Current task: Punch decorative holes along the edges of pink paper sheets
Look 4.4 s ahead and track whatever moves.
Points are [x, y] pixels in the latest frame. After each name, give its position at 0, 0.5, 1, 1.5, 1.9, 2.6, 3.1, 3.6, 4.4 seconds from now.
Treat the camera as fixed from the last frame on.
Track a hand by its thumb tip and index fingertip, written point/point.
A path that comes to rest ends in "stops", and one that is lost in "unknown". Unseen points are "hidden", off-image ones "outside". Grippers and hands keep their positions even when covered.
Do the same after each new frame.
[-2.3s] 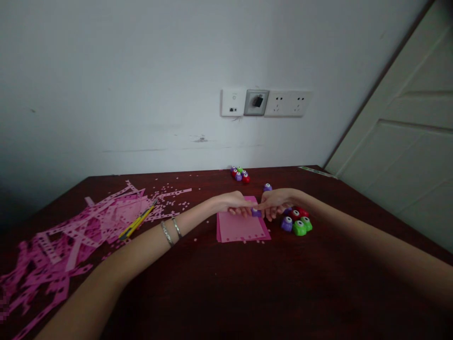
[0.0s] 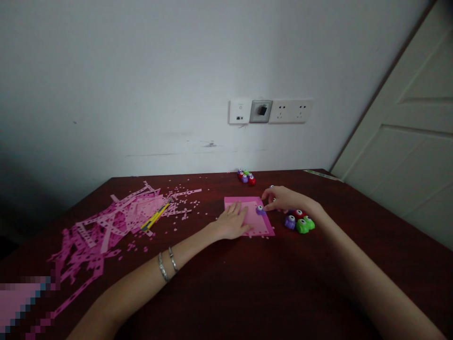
purple craft punch: [260, 210] [264, 209] [276, 207] [277, 208] [277, 208] [277, 208] [277, 208] hidden hidden
red craft punch: [241, 176] [241, 176] [241, 176] [241, 176] [241, 176] [243, 172] [239, 175] [249, 198] [264, 211]
left hand: [254, 226]/[246, 207] [253, 226]/[245, 206] [253, 225]/[245, 206] [241, 197]/[234, 187] [236, 176]/[236, 175] [243, 178]/[240, 177] [238, 181]/[237, 179] [247, 207]/[249, 202] [228, 206]/[225, 202]
right hand: [262, 209]/[263, 204] [268, 214]/[267, 209] [284, 212]/[278, 208] [281, 200]/[279, 198] [279, 199]/[280, 199] [280, 199]/[280, 201] [277, 198]/[278, 200] [255, 206]/[249, 199] [267, 217]/[266, 212]

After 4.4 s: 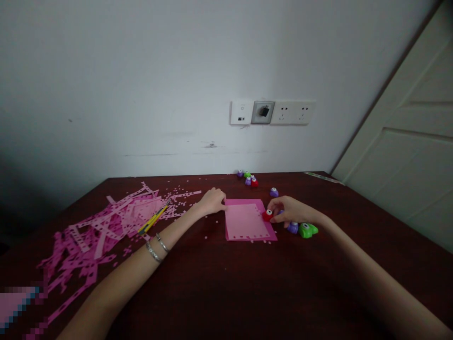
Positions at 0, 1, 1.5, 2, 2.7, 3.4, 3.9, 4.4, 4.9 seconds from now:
left hand: [229, 209]/[226, 204] [226, 203]/[226, 203] [227, 203]/[226, 202] [226, 204]/[226, 202] [226, 204]/[226, 203] [246, 218]/[241, 202] unknown
right hand: [269, 222]/[269, 216] [269, 221]/[269, 217] [269, 220]/[268, 215] [268, 221]/[267, 215] [267, 221]/[267, 216] [265, 223]/[264, 220] [265, 223]/[263, 219] [264, 209]/[277, 221] [261, 216]/[276, 225]

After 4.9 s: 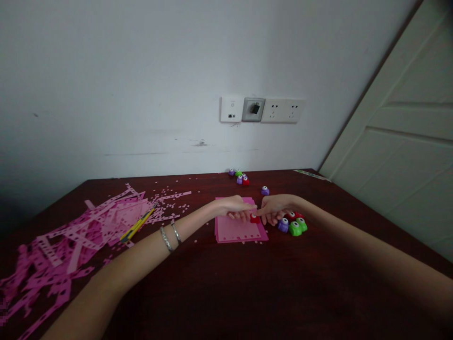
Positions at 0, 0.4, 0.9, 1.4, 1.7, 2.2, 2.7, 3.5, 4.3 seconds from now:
red craft punch: [255, 218] [255, 219] [255, 219] [256, 219] [255, 218] [256, 217] [255, 217] [261, 215] [271, 212]
left hand: [259, 209]/[252, 220] [260, 219]/[251, 224] [260, 219]/[252, 226] [252, 220]/[246, 213] [249, 237]/[242, 210] stops
right hand: [252, 216]/[267, 225] [256, 222]/[263, 226] [255, 221]/[260, 224] [253, 215]/[265, 221] [258, 213]/[262, 212] [259, 223]/[257, 218] [259, 221]/[256, 218] [264, 219]/[261, 215] [274, 214]/[270, 209]

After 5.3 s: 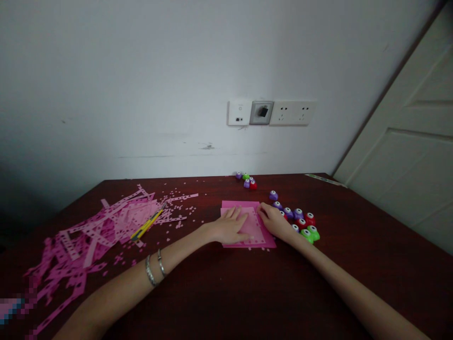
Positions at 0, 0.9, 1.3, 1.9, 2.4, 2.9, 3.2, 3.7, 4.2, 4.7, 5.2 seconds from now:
purple craft punch: [246, 184] [246, 184] [242, 179] [239, 204] [242, 207] [260, 207] [266, 221] [266, 226] stops
left hand: [254, 239]/[247, 213] [247, 188]/[247, 185] [245, 183]/[243, 182] [242, 213]/[237, 205] [247, 215]/[239, 208] [227, 206]/[225, 206] [228, 216]/[224, 210] [226, 211]/[223, 211] stops
right hand: [260, 210]/[258, 215] [260, 210]/[260, 216] [260, 210]/[260, 216] [260, 211]/[259, 216] [244, 213]/[243, 209] [260, 211]/[260, 212] [266, 225]/[268, 226] [268, 228]/[266, 226] stops

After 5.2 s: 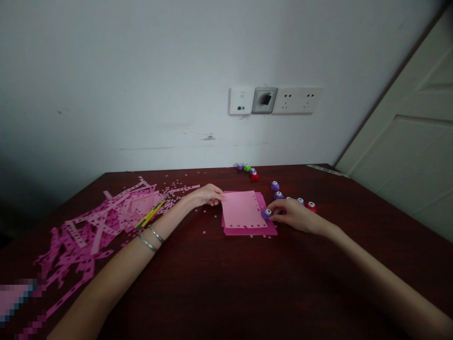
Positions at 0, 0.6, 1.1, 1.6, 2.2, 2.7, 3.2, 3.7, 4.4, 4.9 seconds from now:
purple craft punch: [266, 214] [265, 216] [264, 217] [264, 217] [264, 217] [266, 219] [266, 219] [264, 217] [265, 217] [278, 212]
left hand: [227, 201]/[225, 201] [233, 201]/[229, 199] [243, 226]/[240, 209] [242, 225]/[240, 209] [256, 202]/[249, 211] [272, 217]/[260, 223] [273, 218]/[260, 222] [263, 210]/[256, 209] [250, 233]/[242, 206] [248, 234]/[242, 206]
right hand: [268, 217]/[265, 214] [267, 219]/[263, 216] [266, 220]/[262, 216] [266, 219]/[263, 215] [264, 209]/[276, 222] [261, 217]/[275, 226] unknown

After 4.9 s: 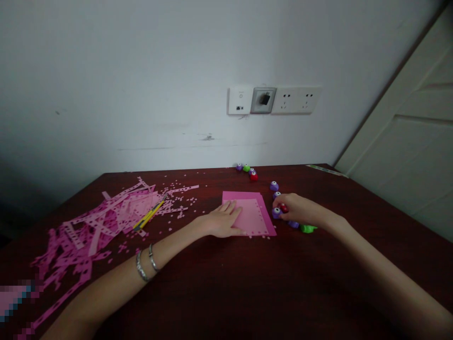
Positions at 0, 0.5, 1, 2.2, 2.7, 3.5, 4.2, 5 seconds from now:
purple craft punch: [277, 212] [281, 209] [284, 207] [284, 207] [284, 207] [284, 207] hidden hidden
red craft punch: [253, 177] [253, 177] [253, 177] hidden [249, 175] [242, 202] [252, 213] [272, 217]
right hand: [281, 214]/[275, 211] [281, 209]/[276, 206] [268, 208]/[261, 210] [263, 207]/[262, 211] [263, 207]/[262, 210] [263, 208]/[261, 211] [259, 221]/[254, 216] [276, 224]/[273, 219]

